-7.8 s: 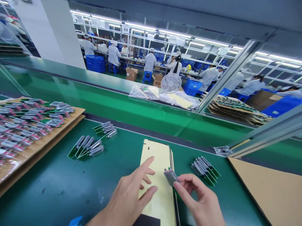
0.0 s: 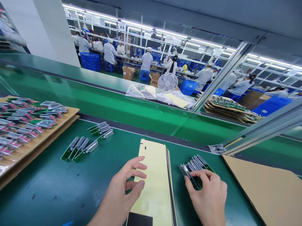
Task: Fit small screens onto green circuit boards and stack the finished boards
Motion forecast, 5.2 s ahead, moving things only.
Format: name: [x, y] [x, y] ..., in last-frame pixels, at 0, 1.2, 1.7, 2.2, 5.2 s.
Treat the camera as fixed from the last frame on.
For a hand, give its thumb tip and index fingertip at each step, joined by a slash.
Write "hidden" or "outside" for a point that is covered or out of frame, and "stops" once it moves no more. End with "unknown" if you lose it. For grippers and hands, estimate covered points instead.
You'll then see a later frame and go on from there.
bunch of green circuit boards with screens: [199, 169] [269, 165] [264, 165] [231, 167] [231, 167]
left hand: [143, 174]/[144, 158] [140, 170]/[137, 162] [137, 171]/[137, 165] [141, 174]/[142, 171] [121, 149]/[128, 146]
right hand: [188, 173]/[192, 175] [248, 156]/[271, 163] [244, 160]/[268, 164] [256, 202]/[255, 196] unknown

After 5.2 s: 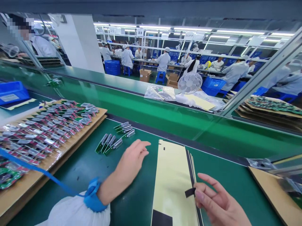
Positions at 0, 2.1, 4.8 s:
green circuit board with screen: [115, 146] [177, 183] [179, 192]
small black adhesive strip: hidden [179, 187] [181, 196]
left hand: [144, 149]/[150, 146] [180, 188]/[178, 166] [186, 189]/[178, 177]

